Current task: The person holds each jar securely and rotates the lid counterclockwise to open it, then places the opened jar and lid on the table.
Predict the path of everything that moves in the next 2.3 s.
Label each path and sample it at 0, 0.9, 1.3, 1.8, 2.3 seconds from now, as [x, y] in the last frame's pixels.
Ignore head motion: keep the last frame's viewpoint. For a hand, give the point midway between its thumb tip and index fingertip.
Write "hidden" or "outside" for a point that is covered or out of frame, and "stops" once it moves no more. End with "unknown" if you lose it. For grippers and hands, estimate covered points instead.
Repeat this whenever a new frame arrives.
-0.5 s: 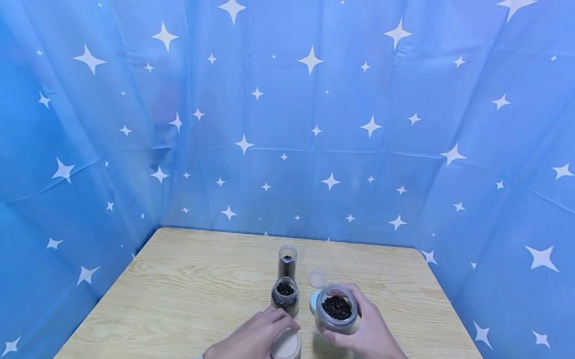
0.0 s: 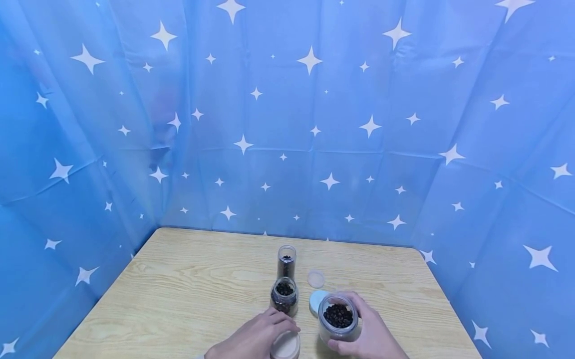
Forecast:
large glass jar with dark contents: [339, 321] [335, 330] stops
left hand: [303, 350] [303, 350] [300, 347] [296, 336] [291, 318]
right hand: [336, 317] [333, 324] stops

